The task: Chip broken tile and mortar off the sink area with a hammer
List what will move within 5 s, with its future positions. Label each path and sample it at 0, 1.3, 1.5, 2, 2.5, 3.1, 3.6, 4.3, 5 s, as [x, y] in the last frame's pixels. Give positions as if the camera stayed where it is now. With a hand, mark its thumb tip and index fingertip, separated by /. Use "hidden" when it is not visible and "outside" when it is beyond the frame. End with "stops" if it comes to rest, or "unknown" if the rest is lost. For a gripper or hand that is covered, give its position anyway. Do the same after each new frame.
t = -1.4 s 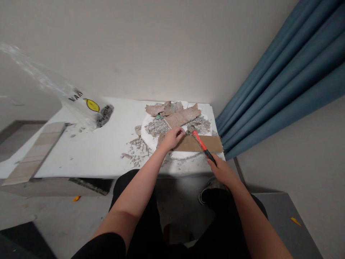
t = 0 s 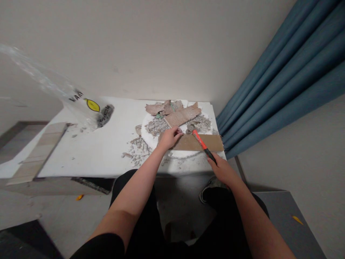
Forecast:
hammer with red and black handle: [202, 144] [196, 146] [198, 143] [194, 147] [191, 147] [193, 145] [207, 147] [208, 144] [209, 143]
left hand: [182, 134]/[181, 134] [181, 137]/[180, 127] [181, 137]/[181, 128] [173, 133]/[174, 123] [169, 132]/[171, 122] [144, 157]/[145, 155] [146, 157]/[146, 156] [156, 131]/[157, 128] [184, 132]/[182, 133]
right hand: [209, 159]/[205, 155] [204, 164]/[201, 158] [205, 163]/[203, 156] [202, 165]/[200, 159] [200, 165]/[199, 159] [200, 163]/[198, 157] [210, 160]/[208, 161] [211, 158]/[209, 158] [213, 157]/[210, 157]

